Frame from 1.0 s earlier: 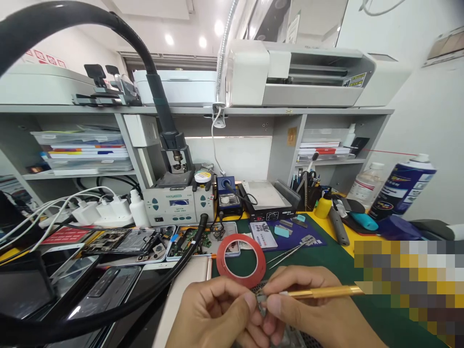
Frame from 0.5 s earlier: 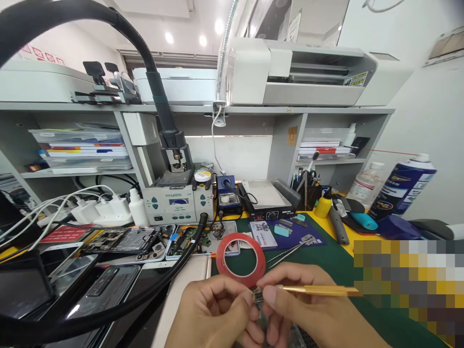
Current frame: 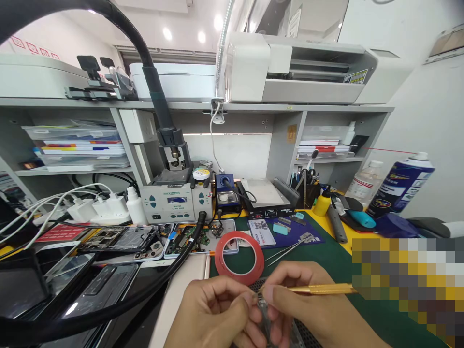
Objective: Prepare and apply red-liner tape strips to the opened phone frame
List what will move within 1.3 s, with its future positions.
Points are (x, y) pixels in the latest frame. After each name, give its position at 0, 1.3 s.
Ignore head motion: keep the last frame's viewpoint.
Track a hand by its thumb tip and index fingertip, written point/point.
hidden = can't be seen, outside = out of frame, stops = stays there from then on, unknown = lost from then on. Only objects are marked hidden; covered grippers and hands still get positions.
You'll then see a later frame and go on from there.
gold-handled craft knife: (308, 289) (330, 320)
left hand: (266, 292)/(261, 313) (263, 299)/(250, 303)
right hand: (256, 295)/(265, 305) (258, 300)/(259, 314)

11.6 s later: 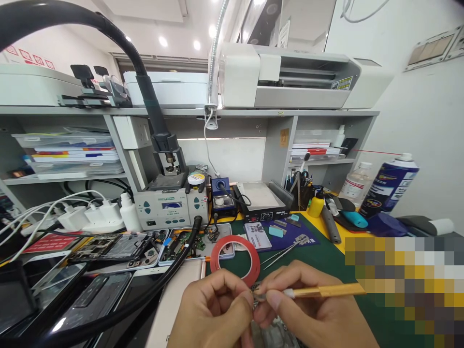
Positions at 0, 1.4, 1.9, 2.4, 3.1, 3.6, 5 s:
gold-handled craft knife: (310, 292) hidden (317, 301) (318, 300) (320, 298) (318, 300) (304, 285)
left hand: (265, 292)/(251, 308) (261, 287)/(251, 311) (264, 290)/(250, 307) (264, 285)/(251, 305) (262, 282)/(253, 304) (259, 280)/(253, 303) (254, 282)/(252, 304)

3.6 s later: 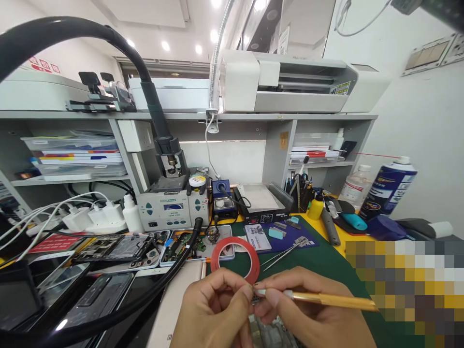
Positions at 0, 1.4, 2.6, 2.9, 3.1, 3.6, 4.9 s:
gold-handled craft knife: (315, 299) (301, 284) (309, 293) (308, 290) (307, 290) (309, 293) (319, 299)
small metal phone component: (255, 295) (255, 294) (254, 285) stops
left hand: (257, 280)/(252, 302) (253, 281)/(251, 303) (253, 280)/(257, 305) (252, 280)/(258, 301) (253, 281)/(255, 300) (253, 284)/(257, 305) (255, 286)/(262, 304)
right hand: (263, 289)/(262, 295) (261, 278)/(258, 287) (264, 289)/(258, 290) (263, 286)/(265, 291) (262, 284)/(270, 291) (262, 294)/(261, 300) (264, 295)/(263, 301)

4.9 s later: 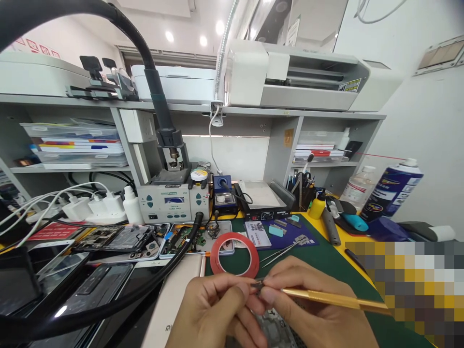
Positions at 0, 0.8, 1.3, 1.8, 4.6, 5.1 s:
gold-handled craft knife: (323, 298) (323, 297) (325, 300) (307, 278) hidden hidden
right hand: (266, 291)/(265, 297) (267, 290)/(266, 295) (267, 290)/(265, 293) (268, 279)/(266, 282) unknown

